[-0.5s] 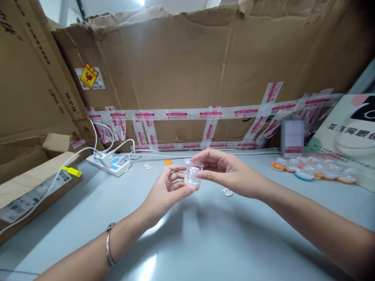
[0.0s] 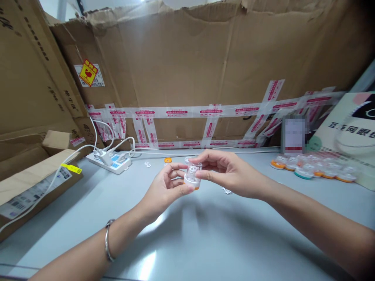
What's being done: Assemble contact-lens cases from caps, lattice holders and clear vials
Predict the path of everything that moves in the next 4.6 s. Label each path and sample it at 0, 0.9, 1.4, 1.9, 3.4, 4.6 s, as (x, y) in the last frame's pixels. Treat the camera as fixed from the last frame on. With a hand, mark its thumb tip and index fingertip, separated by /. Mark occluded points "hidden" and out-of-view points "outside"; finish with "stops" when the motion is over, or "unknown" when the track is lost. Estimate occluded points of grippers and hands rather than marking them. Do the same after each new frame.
left hand: (194, 186)/(188, 169) (195, 178)/(185, 170) (193, 182)/(188, 180) (191, 183)/(193, 177) (191, 179)/(195, 177) (204, 193)/(192, 176)
right hand: (194, 175)/(190, 168) (197, 159)/(193, 163) (195, 174)/(196, 167) (200, 175)/(196, 166) (197, 165)/(193, 164) (195, 171)/(200, 164)

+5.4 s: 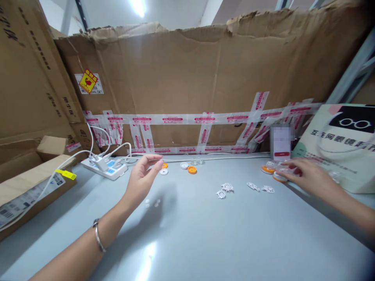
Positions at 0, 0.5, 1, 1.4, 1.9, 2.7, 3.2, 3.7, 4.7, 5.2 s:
small white gear wheel: (145, 171) (145, 171) (145, 171) (164, 179) (192, 192) hidden hidden hidden hidden hidden
white round cap insert: (164, 171) (164, 171) (164, 171) (164, 171) (174, 177) (192, 188) (193, 191) (193, 194) (191, 194) (189, 195)
left hand: (162, 161)/(162, 159) (145, 166)/(144, 170) (145, 170)/(147, 172) (190, 193)/(192, 196) (177, 173)/(177, 174) (193, 194)/(194, 185) (181, 175)/(182, 169) (186, 194)/(191, 197) (127, 197)/(127, 197) (124, 196)/(126, 201)
right hand: (279, 170)/(281, 168) (230, 163)/(230, 165) (229, 169)/(228, 172) (226, 173)/(226, 177) (225, 175)/(225, 179) (225, 175)/(224, 180) (224, 176)/(224, 181) (220, 183)/(218, 188) (201, 213)/(188, 198) (200, 214)/(187, 199)

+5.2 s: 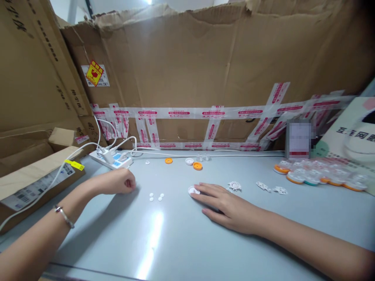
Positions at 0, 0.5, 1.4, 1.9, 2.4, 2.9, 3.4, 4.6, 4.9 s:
left hand: (129, 189)/(130, 194) (193, 186)/(194, 189) (189, 197)/(196, 194) (186, 195)/(194, 195) (186, 198)/(196, 191) (187, 198)/(196, 190) (186, 196)/(195, 190) (163, 204)/(161, 195) (162, 198)/(162, 201)
right hand: (205, 212)/(191, 196) (203, 211)/(189, 196) (203, 209)/(189, 195) (202, 210)/(190, 194) (204, 209)/(191, 190) (202, 205)/(192, 187) (203, 205)/(193, 187) (208, 194)/(198, 189) (205, 194)/(197, 182)

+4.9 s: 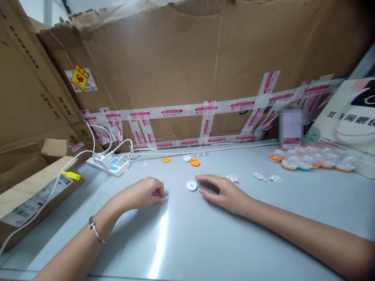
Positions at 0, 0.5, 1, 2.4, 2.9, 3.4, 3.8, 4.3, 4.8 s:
left hand: (161, 200)/(162, 202) (186, 185)/(186, 187) (188, 186)/(188, 189) (186, 184)/(189, 185) (197, 193)/(193, 182) (195, 193)/(194, 186) (195, 193)/(194, 186) (194, 188)/(196, 189) (192, 182)/(196, 184)
right hand: (203, 191)/(194, 181) (194, 188)/(189, 180) (193, 188)/(191, 182) (192, 187)/(188, 182) (199, 183)/(195, 186) (198, 188)/(194, 190) (200, 190)/(194, 191) (201, 179)/(195, 180) (195, 184)/(190, 186)

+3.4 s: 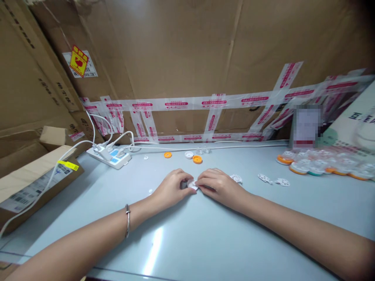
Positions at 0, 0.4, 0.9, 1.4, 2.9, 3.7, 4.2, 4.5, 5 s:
white round cap insert: (193, 185) (192, 185) (196, 187) (195, 182) (197, 181) (205, 174) (208, 178) (207, 180) (208, 183)
white round cap insert: (189, 155) (189, 155) (189, 155) (189, 155) (181, 160) hidden hidden hidden (181, 161)
orange cap: (197, 159) (197, 159) (197, 159) (197, 159) (197, 159) (194, 168) (198, 176) (200, 178) (201, 181)
left hand: (196, 191)/(195, 184) (196, 191)/(195, 184) (195, 186)/(197, 187) (194, 181)/(198, 183) (182, 163)/(185, 157) (192, 175)/(198, 161) (193, 185)/(201, 170) (194, 185)/(204, 173) (196, 188)/(207, 177)
right hand: (199, 186)/(195, 188) (202, 188)/(195, 189) (203, 177)/(197, 179) (197, 183)/(191, 185) (201, 180)/(196, 179) (210, 171)/(203, 171) (213, 174)/(203, 174) (212, 175)/(202, 176) (212, 181)/(204, 179)

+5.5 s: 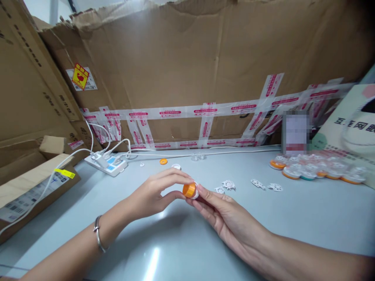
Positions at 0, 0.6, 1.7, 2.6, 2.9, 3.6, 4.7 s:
orange cap: (189, 190) (188, 192) (184, 198) (181, 185) (181, 184) (179, 188) (179, 188)
white lattice basket piece: (258, 184) (258, 184) (258, 184) (254, 183) (241, 167) (181, 180) (177, 178)
left hand: (184, 195)/(195, 186) (184, 196)/(195, 190) (183, 206)/(188, 200) (182, 192)/(184, 178) (182, 190)/(182, 174) (179, 183)/(183, 179) (175, 179)/(176, 181)
right hand: (198, 184)/(190, 188) (195, 187)/(187, 187) (188, 197)/(184, 199) (258, 185)/(250, 179) (237, 174)/(234, 171) (182, 178)/(186, 178) (205, 190)/(205, 193)

